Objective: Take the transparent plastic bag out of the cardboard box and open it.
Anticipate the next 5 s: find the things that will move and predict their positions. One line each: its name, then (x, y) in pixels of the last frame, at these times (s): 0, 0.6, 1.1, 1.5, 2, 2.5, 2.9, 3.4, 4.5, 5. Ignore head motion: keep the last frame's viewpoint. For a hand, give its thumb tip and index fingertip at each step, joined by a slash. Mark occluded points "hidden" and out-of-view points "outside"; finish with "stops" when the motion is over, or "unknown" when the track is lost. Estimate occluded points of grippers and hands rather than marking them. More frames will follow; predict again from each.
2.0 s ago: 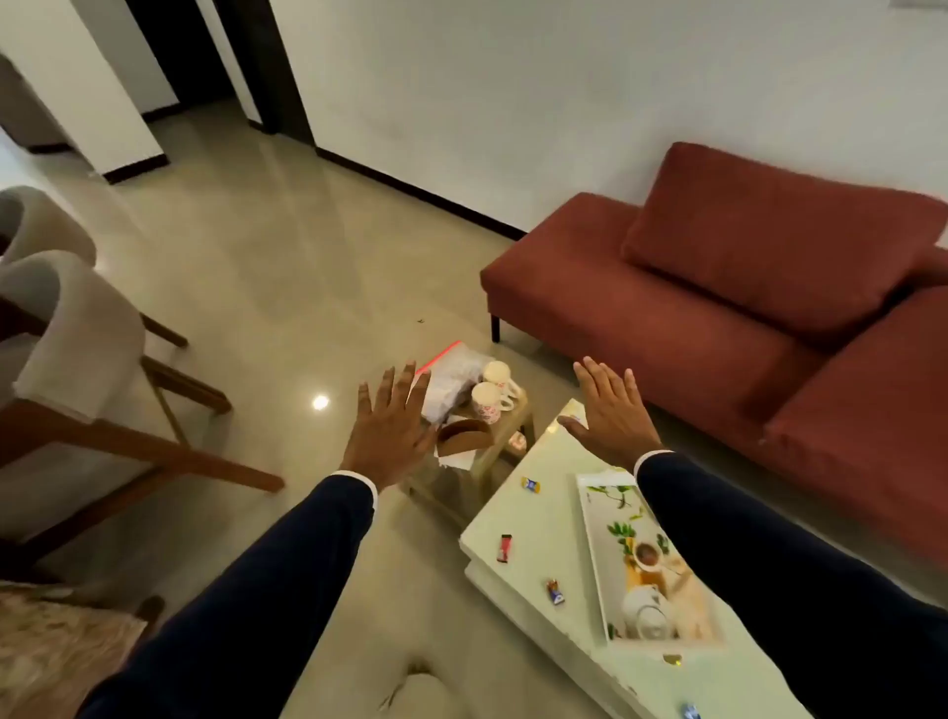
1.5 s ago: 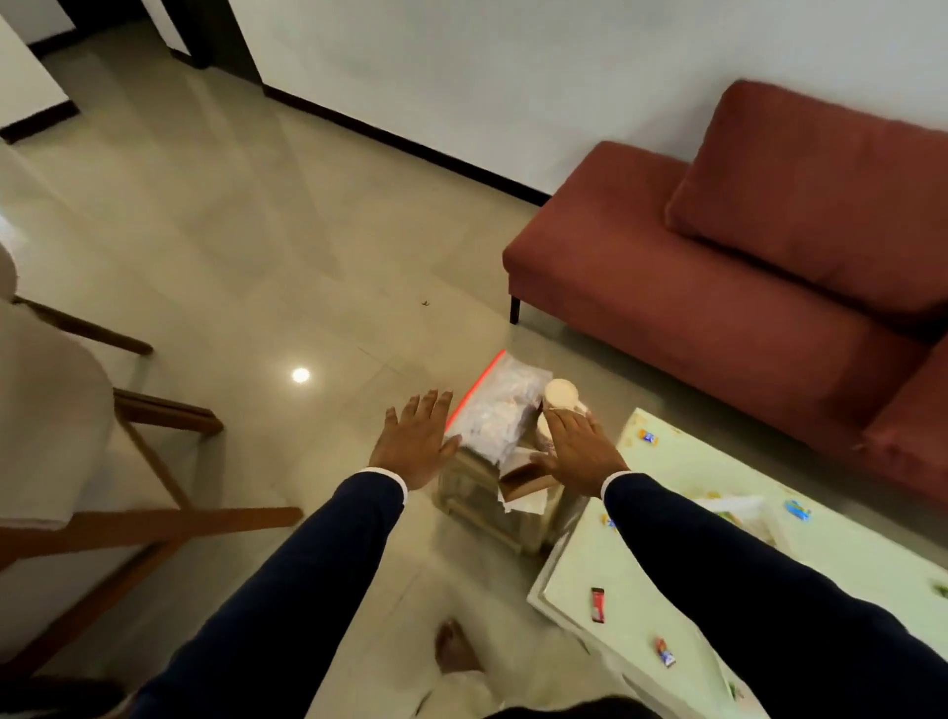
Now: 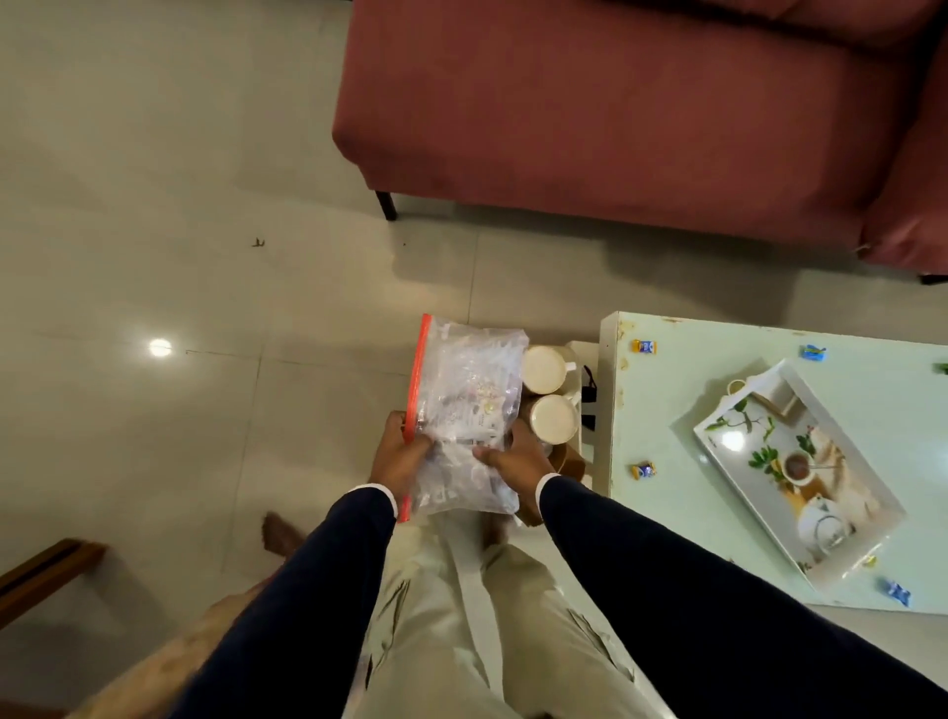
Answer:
transparent zip bag with red seal: (464, 418) (776, 534) outside outside outside outside outside outside outside outside
left hand: (428, 444)/(424, 431) (737, 515)/(726, 504) outside outside outside outside outside outside outside outside
right hand: (473, 452)/(488, 417) (807, 608)/(814, 551) outside outside outside outside outside outside outside outside

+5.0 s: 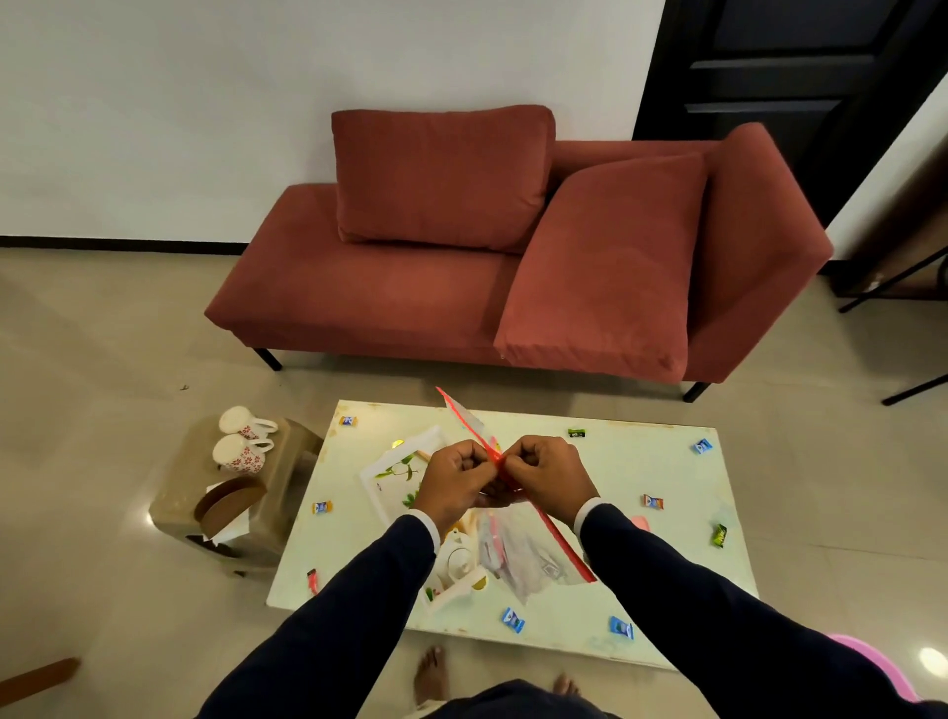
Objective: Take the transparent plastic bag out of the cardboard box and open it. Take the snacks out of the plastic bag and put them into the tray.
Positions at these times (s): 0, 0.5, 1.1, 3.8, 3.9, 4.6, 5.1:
transparent zip bag with red seal: (515, 526) (506, 498) (535, 491) hidden hidden (333, 460) (300, 445)
pink snack packet: hidden hidden hidden hidden hidden (437, 380) (410, 441)
left hand: (492, 466)/(498, 472) (414, 471)/(414, 478) (445, 473)/(454, 462) unknown
right hand: (505, 456)/(499, 468) (589, 432)/(586, 438) (589, 413)/(583, 421) unknown

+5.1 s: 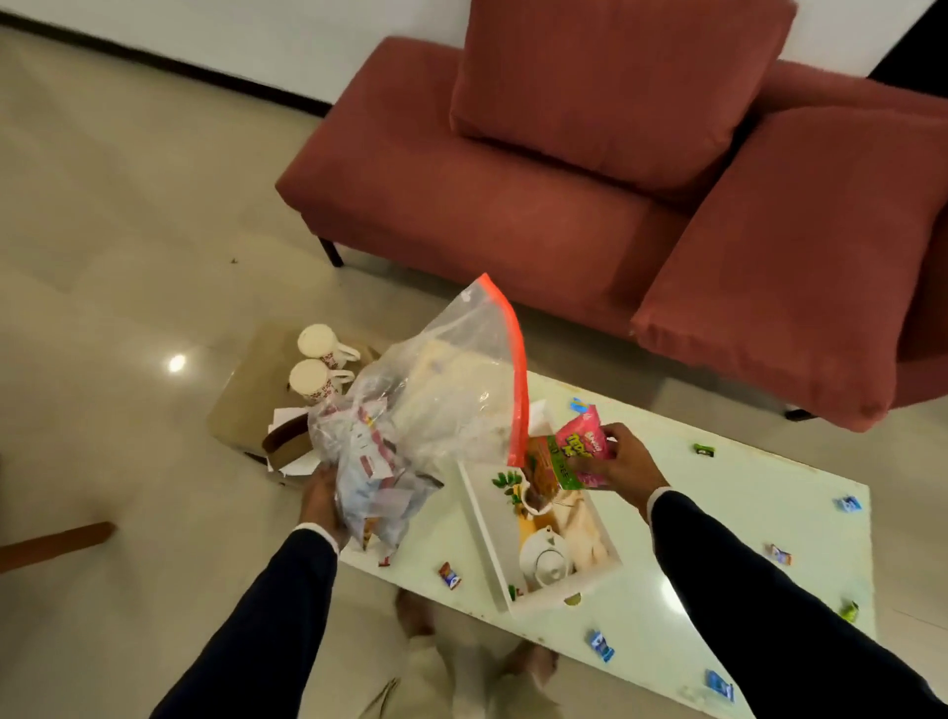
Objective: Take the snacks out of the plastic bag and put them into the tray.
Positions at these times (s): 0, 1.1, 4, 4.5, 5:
transparent zip bag with red seal: (418, 415) (438, 368) hidden hidden (507, 506)
pink snack packet: (566, 454) (465, 439) (471, 429) stops
pink snack packet: hidden hidden (546, 433) (516, 406) (516, 406)
left hand: (338, 458)/(355, 457) (351, 396)/(381, 389) unknown
right hand: (569, 465)/(590, 441) (465, 448)/(476, 450) (567, 402)/(562, 417) (535, 405)/(546, 402) (542, 482)/(523, 463)

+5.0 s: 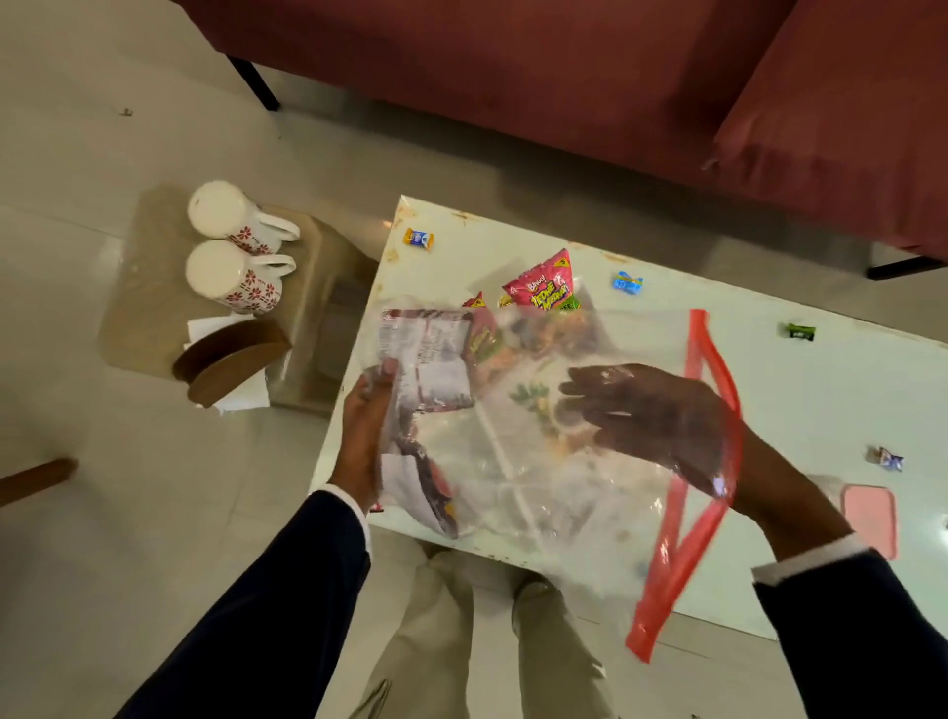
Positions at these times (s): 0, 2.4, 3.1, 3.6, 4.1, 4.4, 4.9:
transparent zip bag with red seal: (541, 452) (495, 455) (538, 505) (549, 531) (492, 451) (486, 490) (421, 467)
red and yellow aloo bhujia packet: (427, 359) (546, 344) stops
salted peanuts packet: (419, 486) (393, 472) (447, 459) (488, 458) (534, 456) (556, 492) (557, 431)
left hand: (399, 360)/(412, 362) (354, 356)/(390, 366) (442, 376)/(454, 383) (432, 406)/(450, 408) (325, 383)/(347, 375) (402, 380)/(414, 360) (411, 451)/(435, 398)
right hand: (611, 431)/(573, 399) (624, 477)/(617, 474) unknown

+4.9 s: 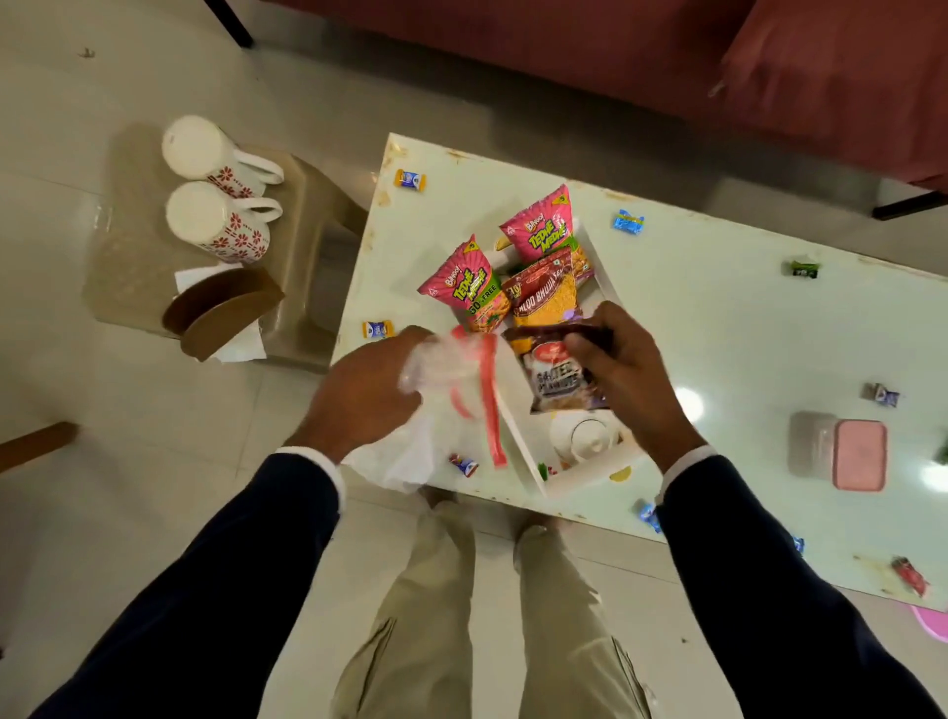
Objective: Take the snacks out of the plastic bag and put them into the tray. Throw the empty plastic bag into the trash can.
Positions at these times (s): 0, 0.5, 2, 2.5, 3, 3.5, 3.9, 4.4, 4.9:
transparent zip bag with red seal: (422, 408) (398, 416) outside outside outside outside outside outside outside
salted peanuts packet: (558, 368) (506, 333) stops
left hand: (411, 392)/(434, 338) (378, 400)/(351, 368) outside outside outside outside outside outside outside
right hand: (565, 337)/(571, 341) (516, 314)/(529, 318) outside outside outside outside outside outside (934, 602)/(941, 558)

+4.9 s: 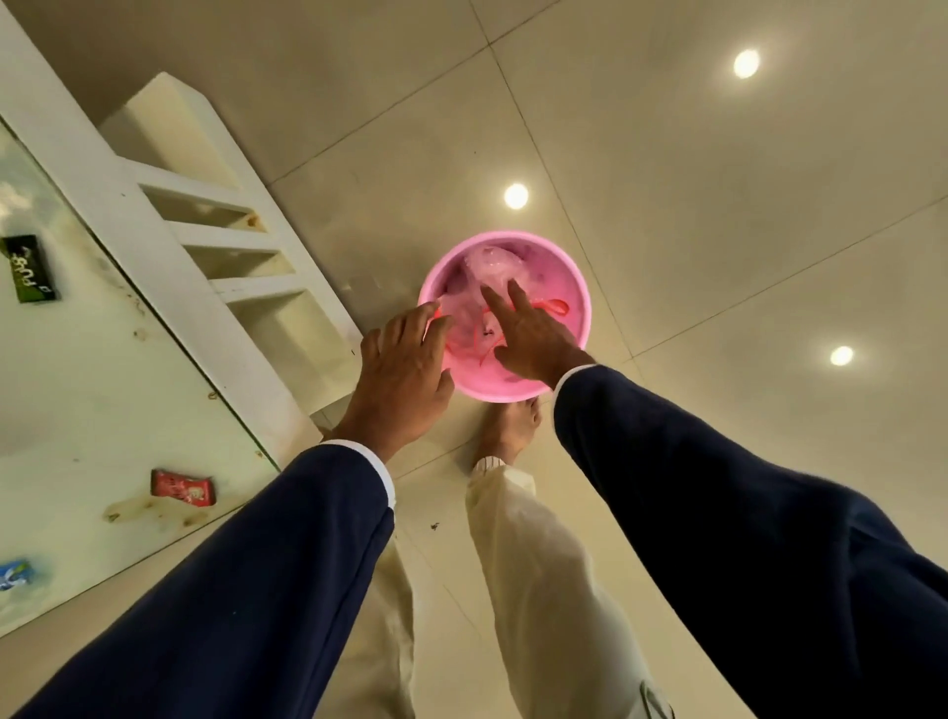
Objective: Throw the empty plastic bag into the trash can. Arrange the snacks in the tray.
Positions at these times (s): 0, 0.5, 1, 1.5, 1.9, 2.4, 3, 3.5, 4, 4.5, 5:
left hand: (442, 372)/(446, 320) (412, 414)/(377, 279) unknown
right hand: (502, 355)/(487, 286) (467, 393)/(483, 245) unknown

